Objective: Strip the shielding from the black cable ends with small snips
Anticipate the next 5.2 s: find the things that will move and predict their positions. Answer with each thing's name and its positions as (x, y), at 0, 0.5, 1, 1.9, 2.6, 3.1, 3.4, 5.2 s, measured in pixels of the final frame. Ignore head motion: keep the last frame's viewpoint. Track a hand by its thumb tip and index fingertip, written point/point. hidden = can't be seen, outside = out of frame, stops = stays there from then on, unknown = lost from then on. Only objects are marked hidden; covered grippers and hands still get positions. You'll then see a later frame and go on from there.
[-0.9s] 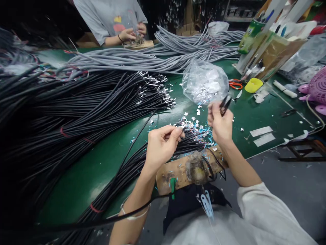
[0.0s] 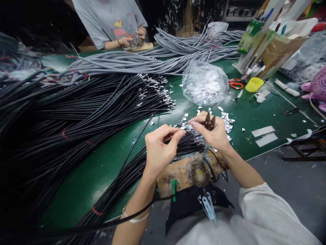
small black snips: (209, 122) (204, 122) (203, 130) (218, 117) (202, 125) (202, 127) (209, 124) (195, 126)
single black cable: (172, 135) (173, 135) (174, 135) (176, 130) (174, 130) (173, 132) (174, 133) (181, 133)
left hand: (183, 132)/(183, 135) (185, 132)/(184, 134) (183, 130)/(183, 135) (187, 131)/(188, 126) (180, 126)/(183, 131) (186, 129)/(183, 130) (187, 131)/(185, 132) unknown
right hand: (192, 123)/(188, 124) (191, 124)/(189, 125) (190, 128)/(187, 127) (203, 114)/(201, 114) (192, 125)/(186, 117) (191, 127)/(185, 121) (194, 124)/(191, 117) (186, 126)/(187, 125)

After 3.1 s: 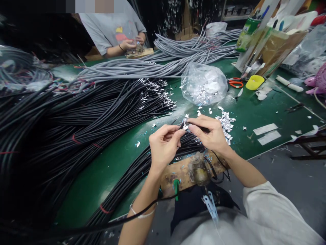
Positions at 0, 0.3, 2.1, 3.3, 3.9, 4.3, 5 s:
small black snips: (201, 127) (207, 124) (194, 126) (197, 127) (201, 127) (192, 139) (204, 122)
single black cable: (173, 133) (174, 134) (181, 133) (174, 131) (176, 135) (173, 142) (176, 131)
right hand: (190, 127)/(184, 122) (192, 124)/(189, 118) (185, 126)/(187, 125) (189, 126)/(181, 124) (189, 128)/(185, 122) (192, 136)/(182, 139) (194, 121)/(190, 117)

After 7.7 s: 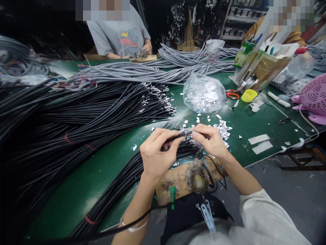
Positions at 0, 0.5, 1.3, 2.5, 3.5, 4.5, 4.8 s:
small black snips: (203, 135) (204, 132) (232, 114) (210, 129) (210, 131) (209, 134) (209, 135)
single black cable: (173, 138) (177, 140) (180, 141) stops
left hand: (180, 137)/(181, 137) (186, 135)/(186, 145) (191, 136)/(189, 146) (190, 136)/(186, 143) (190, 138)/(185, 141) (187, 134)/(187, 141) (188, 134)/(188, 140)
right hand: (191, 135)/(185, 134) (192, 134)/(191, 131) (214, 117)/(211, 121) (193, 128)/(190, 128) (193, 132)/(192, 131) (194, 133)/(192, 134) (194, 134)/(192, 134)

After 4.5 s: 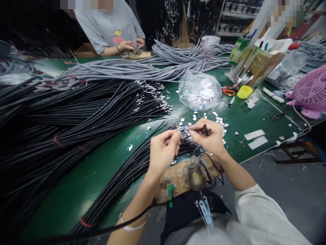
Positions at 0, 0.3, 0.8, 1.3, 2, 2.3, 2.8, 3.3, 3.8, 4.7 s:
small black snips: (205, 131) (205, 132) (205, 134) (206, 131) (207, 127) (196, 132) (197, 135) stops
single black cable: (175, 137) (175, 137) (173, 137) (174, 141) (171, 140) (168, 139) (167, 142) (167, 144) (169, 143) (170, 143)
left hand: (182, 131)/(183, 139) (183, 131)/(184, 138) (184, 134)/(183, 135) (186, 137)/(185, 137) (181, 136)/(178, 140) (175, 137)/(174, 140) stops
right hand: (190, 131)/(188, 131) (190, 132)/(188, 132) (192, 132)/(189, 132) (191, 133)/(189, 133) (192, 127)/(188, 123) (189, 132)/(181, 128) (189, 135)/(179, 132) stops

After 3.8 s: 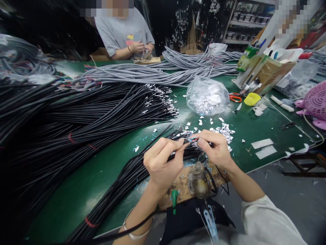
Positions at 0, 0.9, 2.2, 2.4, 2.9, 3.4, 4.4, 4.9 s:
small black snips: (205, 142) (205, 142) (207, 129) (207, 130) (221, 135) (219, 134) (208, 142) (221, 127)
single black cable: (177, 148) (178, 148) (182, 142) (183, 142) (182, 144) (183, 144) (183, 143) (163, 133)
left hand: (183, 143)/(183, 146) (186, 143)/(186, 146) (189, 141)/(190, 140) (189, 140)/(190, 140) (189, 141)/(191, 144) (190, 142)/(191, 143) (193, 141)/(190, 145) (162, 134)/(162, 133)
right hand: (197, 141)/(188, 139) (197, 139)/(189, 138) (196, 140)/(197, 137) (197, 137)/(197, 136) (204, 132)/(201, 134) (200, 135)/(197, 133) (198, 138)/(194, 139) (212, 124)/(200, 126)

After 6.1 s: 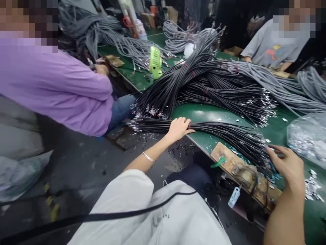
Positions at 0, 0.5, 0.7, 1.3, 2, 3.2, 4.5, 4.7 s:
small black snips: (278, 153) (295, 154) (287, 154) (274, 153) (270, 155) (286, 158) (285, 160) (285, 160)
small bundle of black cables with red band: (199, 127) (189, 125) (179, 146) (178, 148) (181, 144) (175, 139) (239, 128) (245, 127)
left hand: (195, 131)/(189, 123) (185, 131)/(178, 131) (175, 146)/(171, 159) (173, 150)/(174, 161) (172, 148)/(173, 157) (172, 155)/(170, 156) (275, 127)/(283, 122) (277, 133)/(281, 121)
right hand: (266, 149)/(267, 148) (285, 145)/(283, 144) (280, 146)/(277, 144) (265, 147)/(263, 147) (259, 149)/(258, 150) (285, 148)/(285, 162) (251, 128)/(254, 130) (250, 131)/(250, 138)

